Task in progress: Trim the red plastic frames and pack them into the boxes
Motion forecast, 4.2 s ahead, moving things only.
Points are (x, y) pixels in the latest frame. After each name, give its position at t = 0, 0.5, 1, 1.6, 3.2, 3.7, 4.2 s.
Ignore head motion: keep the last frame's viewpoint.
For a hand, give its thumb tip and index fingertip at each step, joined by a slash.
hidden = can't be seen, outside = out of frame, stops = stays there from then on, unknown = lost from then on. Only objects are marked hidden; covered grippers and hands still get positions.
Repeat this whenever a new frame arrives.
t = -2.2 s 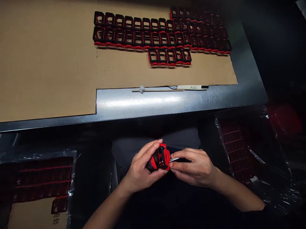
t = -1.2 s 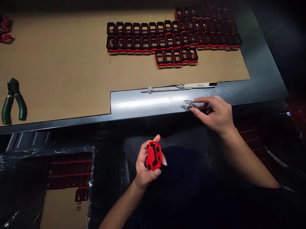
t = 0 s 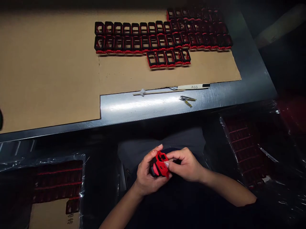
red and black plastic frame: (162, 164) (158, 164) (157, 164) (159, 159) (267, 175) (264, 174) hidden
red and black plastic frame: (154, 169) hidden hidden hidden hidden hidden (186, 144)
left hand: (169, 175)/(155, 151) (167, 181)/(153, 153) (167, 180)/(154, 149) (167, 171)/(154, 145) unknown
right hand: (163, 165)/(159, 167) (163, 162)/(153, 159) (161, 165)/(157, 156) (162, 157)/(157, 155) (270, 171)/(275, 175) (266, 168)/(271, 172) (271, 155)/(270, 155)

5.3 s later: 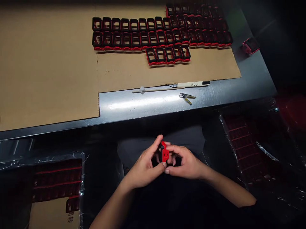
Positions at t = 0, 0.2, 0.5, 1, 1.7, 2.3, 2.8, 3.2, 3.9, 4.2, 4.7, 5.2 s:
red and black plastic frame: (163, 155) (164, 154) (163, 155) (163, 152) (163, 151) (162, 153) (163, 154) (165, 156) (168, 160) (166, 159) (166, 157) (162, 152)
left hand: (164, 163)/(162, 135) (164, 163)/(163, 136) (163, 163)/(164, 138) (161, 158)/(162, 142) (164, 163)/(159, 137) (167, 165)/(158, 138) (164, 163)/(161, 140) (164, 164)/(157, 139) (169, 171)/(152, 140) (169, 170)/(152, 138) (165, 165)/(160, 140) (166, 165)/(162, 141)
right hand: (166, 169)/(160, 153) (175, 152)/(166, 157) (168, 157)/(164, 161) (170, 155)/(170, 164) (165, 164)/(166, 169) (165, 165)/(162, 168) (164, 163)/(162, 168) (170, 156)/(165, 156) (172, 147)/(170, 155) (170, 148)/(169, 154) (170, 152)/(169, 154) (164, 162)/(161, 161)

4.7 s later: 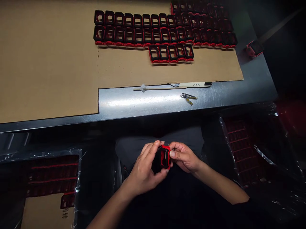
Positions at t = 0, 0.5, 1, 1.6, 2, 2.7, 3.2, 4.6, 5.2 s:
red and black plastic frame: (164, 157) (162, 152) (159, 152) (168, 159) (166, 158) (166, 158) (164, 158) (158, 163) (160, 165)
metal nail clipper: (189, 98) (189, 98) (189, 98) (180, 161) (178, 160) (177, 160) (174, 162) (188, 96) (188, 96)
left hand: (163, 165)/(160, 140) (165, 165)/(161, 141) (159, 158)/(155, 140) (169, 168)/(168, 142) (167, 166)/(165, 142) (166, 166)/(164, 142) (167, 167)/(163, 141) (163, 166)/(152, 151) (164, 167)/(155, 154)
right hand: (169, 152)/(168, 154) (163, 162)/(160, 161) (190, 101)/(195, 95) (177, 170)/(177, 168) (175, 169)/(175, 167) (175, 170)/(173, 167) (174, 168)/(171, 168) (160, 160)/(158, 167) (163, 161)/(166, 169)

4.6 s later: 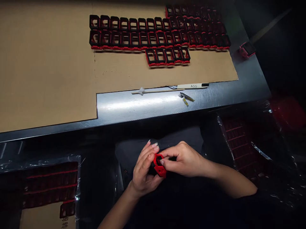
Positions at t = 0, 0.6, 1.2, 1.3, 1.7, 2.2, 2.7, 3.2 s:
red and black plastic frame: (160, 165) (162, 168) (163, 168) (163, 168) (163, 169) (153, 161) (158, 163) (157, 163)
left hand: (165, 168)/(154, 155) (166, 169)/(157, 157) (166, 170)/(160, 158) (167, 170)/(160, 158) (167, 171)/(159, 156) (160, 178)/(144, 144) (167, 180)/(154, 147) (164, 182)/(155, 148)
right hand: (162, 162)/(160, 169) (165, 164)/(168, 171) (167, 165)/(172, 171) (168, 164)/(172, 173) (170, 165)/(166, 172) (171, 141)/(165, 142) (165, 163)/(155, 157) (162, 163)/(156, 159)

